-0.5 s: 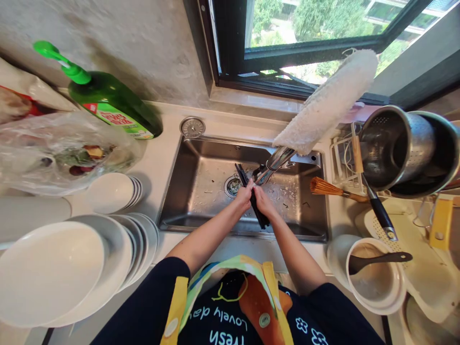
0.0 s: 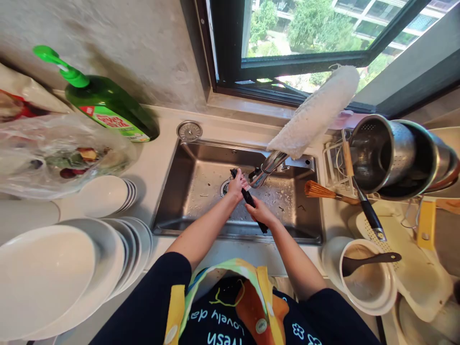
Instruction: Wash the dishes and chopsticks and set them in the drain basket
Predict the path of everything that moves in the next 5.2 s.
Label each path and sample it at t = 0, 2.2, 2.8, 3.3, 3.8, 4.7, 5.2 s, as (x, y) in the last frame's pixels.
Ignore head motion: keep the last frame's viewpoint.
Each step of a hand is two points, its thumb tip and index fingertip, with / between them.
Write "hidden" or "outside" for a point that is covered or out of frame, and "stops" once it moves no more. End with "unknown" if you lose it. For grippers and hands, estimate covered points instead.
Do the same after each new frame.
bundle of black chopsticks: (248, 198) (240, 192) (249, 199) (240, 192) (232, 175) (235, 178) (239, 175)
left hand: (241, 167)/(242, 178) (240, 178)/(247, 172) (239, 177)/(247, 175) (232, 172)/(236, 184) (241, 172)/(240, 184) (238, 177)/(244, 172) unknown

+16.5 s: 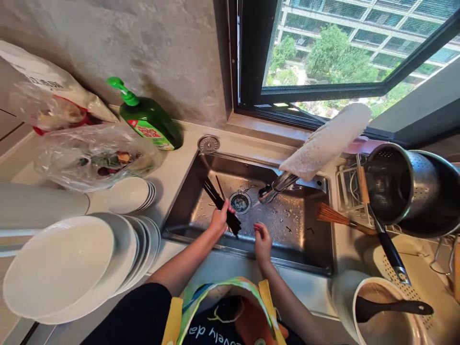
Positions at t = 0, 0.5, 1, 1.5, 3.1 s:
bundle of black chopsticks: (221, 206) (225, 213) (230, 209) (229, 209) (244, 191)
left hand: (231, 198)/(229, 207) (235, 206)/(233, 210) (240, 205)/(238, 209) (239, 205)/(237, 209) (252, 188)/(251, 191)
right hand: (257, 231)/(253, 225) (292, 186)/(297, 185) (295, 184)/(291, 186) (295, 184)/(291, 185) (255, 199)/(255, 206)

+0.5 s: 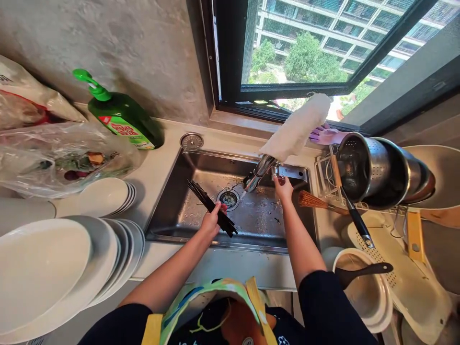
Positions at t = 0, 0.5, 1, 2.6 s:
bundle of black chopsticks: (213, 208) (217, 204) (217, 205) (230, 186)
left hand: (222, 200)/(221, 205) (227, 199)/(226, 203) (227, 199)/(225, 203) (238, 181)/(237, 184)
right hand: (276, 178)/(281, 177) (279, 175)/(276, 178) (279, 175)/(275, 177) (242, 193)/(242, 200)

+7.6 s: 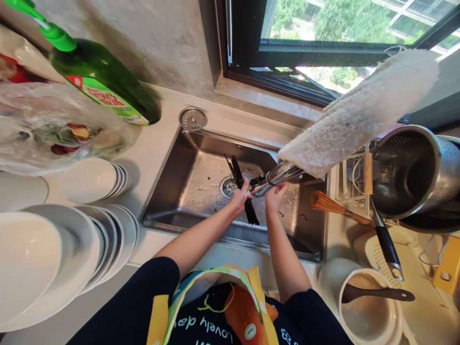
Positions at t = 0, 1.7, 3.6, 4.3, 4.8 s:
bundle of black chopsticks: (244, 190) (237, 181) hidden (234, 174) (235, 182)

